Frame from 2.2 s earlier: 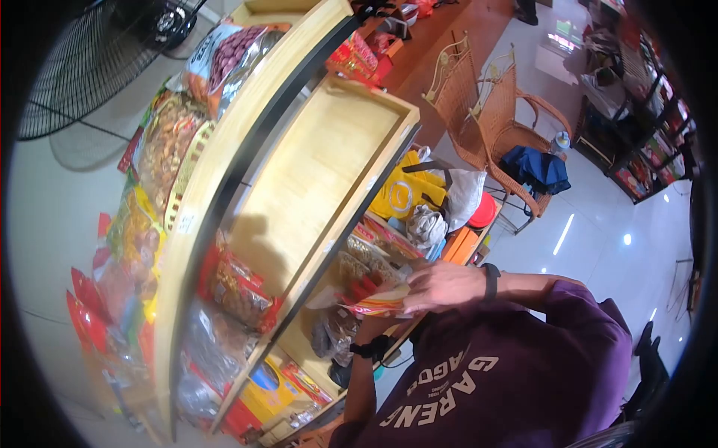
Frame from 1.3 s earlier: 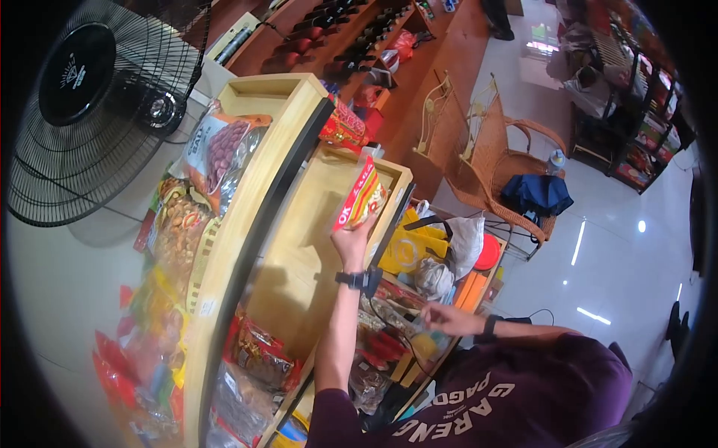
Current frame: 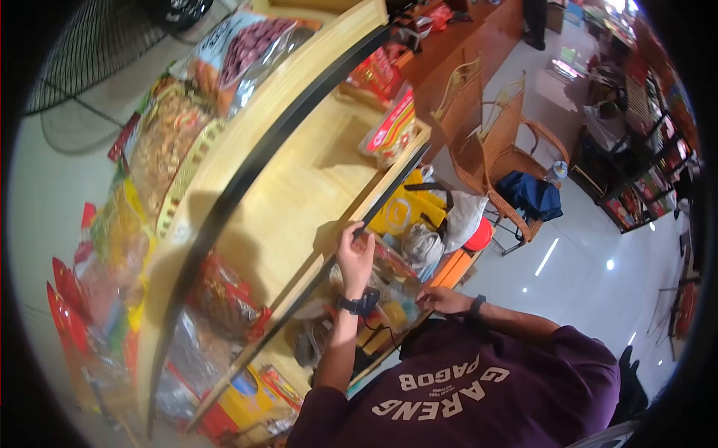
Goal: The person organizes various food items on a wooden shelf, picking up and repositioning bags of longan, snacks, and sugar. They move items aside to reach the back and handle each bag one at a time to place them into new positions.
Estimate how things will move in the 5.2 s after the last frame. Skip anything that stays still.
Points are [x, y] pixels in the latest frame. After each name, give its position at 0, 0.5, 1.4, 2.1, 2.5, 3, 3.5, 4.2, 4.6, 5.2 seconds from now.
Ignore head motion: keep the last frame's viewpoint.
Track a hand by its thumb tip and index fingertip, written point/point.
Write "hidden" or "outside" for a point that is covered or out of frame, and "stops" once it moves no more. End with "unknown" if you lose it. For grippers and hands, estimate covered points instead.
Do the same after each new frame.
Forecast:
red and yellow OK snack bag: hidden hidden [395, 272] [386, 301] [378, 337] [364, 343] [349, 341] [308, 276] [321, 169] [371, 115]
left hand: [372, 236]/[361, 224] [371, 320]/[374, 318] [403, 323]/[402, 320] [390, 336]/[384, 327] [409, 336]/[404, 323] [396, 348]/[391, 333] [378, 347]/[371, 330] [325, 282]/[294, 268] [340, 182]/[318, 170] [377, 148]/[369, 133]
right hand: [422, 306]/[417, 302] [405, 294]/[406, 288] [411, 281]/[411, 275] [412, 305]/[411, 301] [399, 335]/[393, 333] [386, 351]/[362, 331] [381, 343]/[371, 323] [379, 264]/[375, 238] [404, 218]/[403, 194] [448, 244]/[446, 235]

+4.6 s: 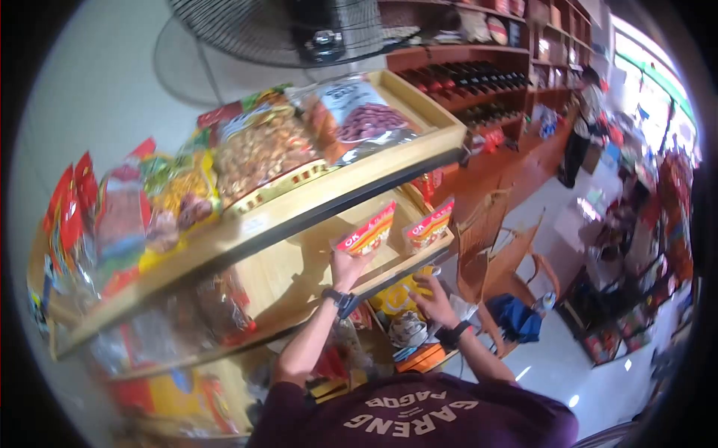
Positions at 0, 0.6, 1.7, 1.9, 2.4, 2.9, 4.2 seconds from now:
red and yellow OK snack bag: [368, 234] [415, 209] stops
red and yellow OK snack bag: hidden hidden hidden hidden [364, 322] hidden [350, 378]
left hand: [375, 251]/[362, 234] [408, 237]/[407, 222] [390, 316]/[392, 311] [376, 357]/[377, 353] [363, 382]/[364, 376] [334, 403]/[335, 401] [354, 403]/[340, 380]
right hand: [411, 297]/[417, 278] [435, 331]/[435, 324] [409, 336]/[406, 344] [391, 343]/[390, 347] [365, 330]/[371, 329] [364, 322]/[367, 316] [359, 367]/[362, 369]

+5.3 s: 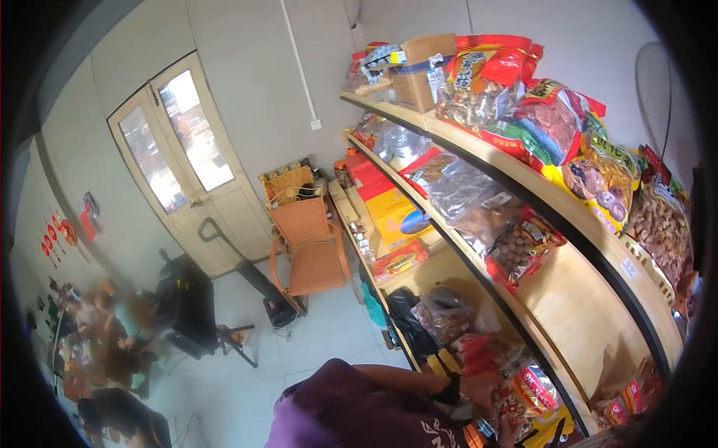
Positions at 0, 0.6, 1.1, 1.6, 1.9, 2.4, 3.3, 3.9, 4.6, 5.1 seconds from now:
red and yellow OK snack bag: [527, 394] [514, 417] [516, 430] [571, 403] [606, 355] [622, 351] [640, 375] stops
left hand: [492, 414]/[503, 392] [479, 429]/[492, 422] [493, 442]/[513, 435] [551, 406]/[562, 396] [588, 371]/[598, 357] [604, 367]/[612, 355] [627, 376]/[634, 368] [619, 377]/[626, 370] [609, 378]/[620, 368] [525, 375]/[524, 378]
right hand: [503, 416]/[517, 405] [484, 436]/[499, 427] [486, 441]/[508, 432] [554, 414]/[582, 419] [578, 413]/[597, 420] [597, 417]/[619, 431] [596, 418]/[614, 432] [595, 417]/[613, 431] [592, 420]/[612, 427] [520, 418]/[524, 415]

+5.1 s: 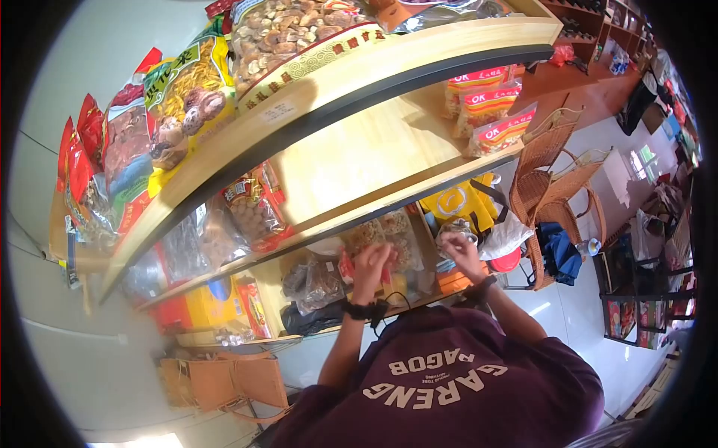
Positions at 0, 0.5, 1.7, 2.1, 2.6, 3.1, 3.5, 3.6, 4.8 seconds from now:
red and yellow OK snack bag: hidden [417, 221] [414, 228] [419, 248] [419, 269] [412, 282] [407, 258] [407, 222] [398, 119]
left hand: [387, 247]/[392, 246] [363, 291]/[365, 288] [381, 287]/[382, 283] [407, 278]/[402, 264] [436, 301]/[435, 275] [424, 304]/[424, 288] [421, 267]/[420, 242] [422, 254]/[418, 220] [397, 128]/[384, 119]
right hand: [444, 245]/[443, 238] [414, 223]/[413, 224] [422, 237]/[424, 238] [431, 257]/[434, 257] [434, 298]/[436, 264] [432, 302]/[434, 274] [430, 261]/[432, 229] [428, 244]/[432, 211] [487, 230]/[487, 218]

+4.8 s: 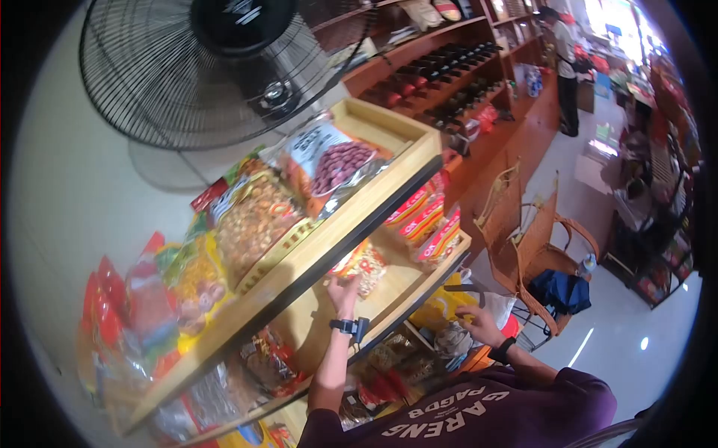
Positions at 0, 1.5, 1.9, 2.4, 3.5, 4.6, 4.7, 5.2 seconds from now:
red and yellow OK snack bag: [440, 240] [439, 241] [425, 231] [424, 221] [428, 234] stops
red and yellow OK snack bag: [422, 221] [422, 221] [413, 214] [411, 208] [410, 227] stops
red and yellow OK snack bag: [359, 267] [389, 205] hidden hidden hidden [373, 246] stops
left hand: [359, 274]/[349, 270] [393, 232]/[391, 226] [389, 227]/[386, 222] [411, 245]/[403, 234] [409, 384]/[409, 381] [378, 428]/[381, 425] stops
right hand: [462, 322]/[458, 313] [437, 274]/[445, 240] [431, 260]/[432, 232] [428, 250]/[425, 217] [437, 306]/[434, 287] [397, 367]/[403, 360] [393, 361]/[398, 352] [388, 363]/[396, 358]

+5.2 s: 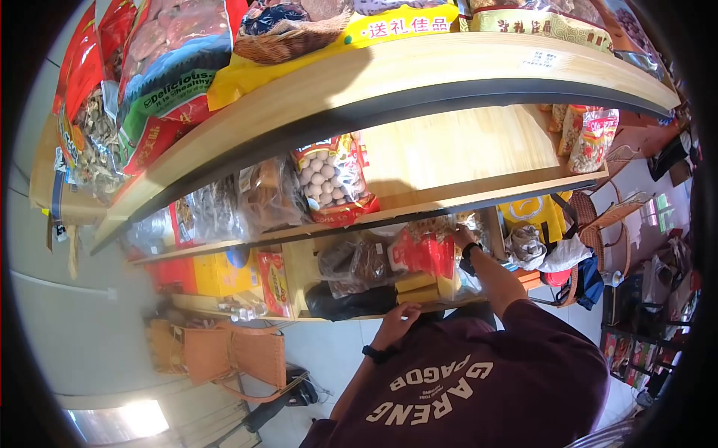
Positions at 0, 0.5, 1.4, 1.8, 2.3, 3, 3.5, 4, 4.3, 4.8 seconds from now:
clear bag of white seeds: [462, 224] [459, 224] [441, 276] [455, 293] [499, 272] [578, 162] [569, 161] stops
left hand: [418, 313]/[417, 307] [427, 304]/[425, 296] [437, 287]/[430, 251] [455, 307]/[452, 281] [497, 302]/[498, 269] [576, 184]/[572, 155] [559, 185]/[558, 158] [485, 285]/[486, 275] [448, 308]/[447, 300] [440, 304]/[440, 298]
right hand: [446, 229]/[452, 227] [451, 225]/[455, 222] [463, 279]/[457, 268] [473, 287]/[469, 276] [502, 307]/[506, 270] [576, 183]/[586, 157] [580, 190]/[597, 165] [524, 256]/[528, 241] [476, 306]/[474, 300] [470, 291]/[474, 281]

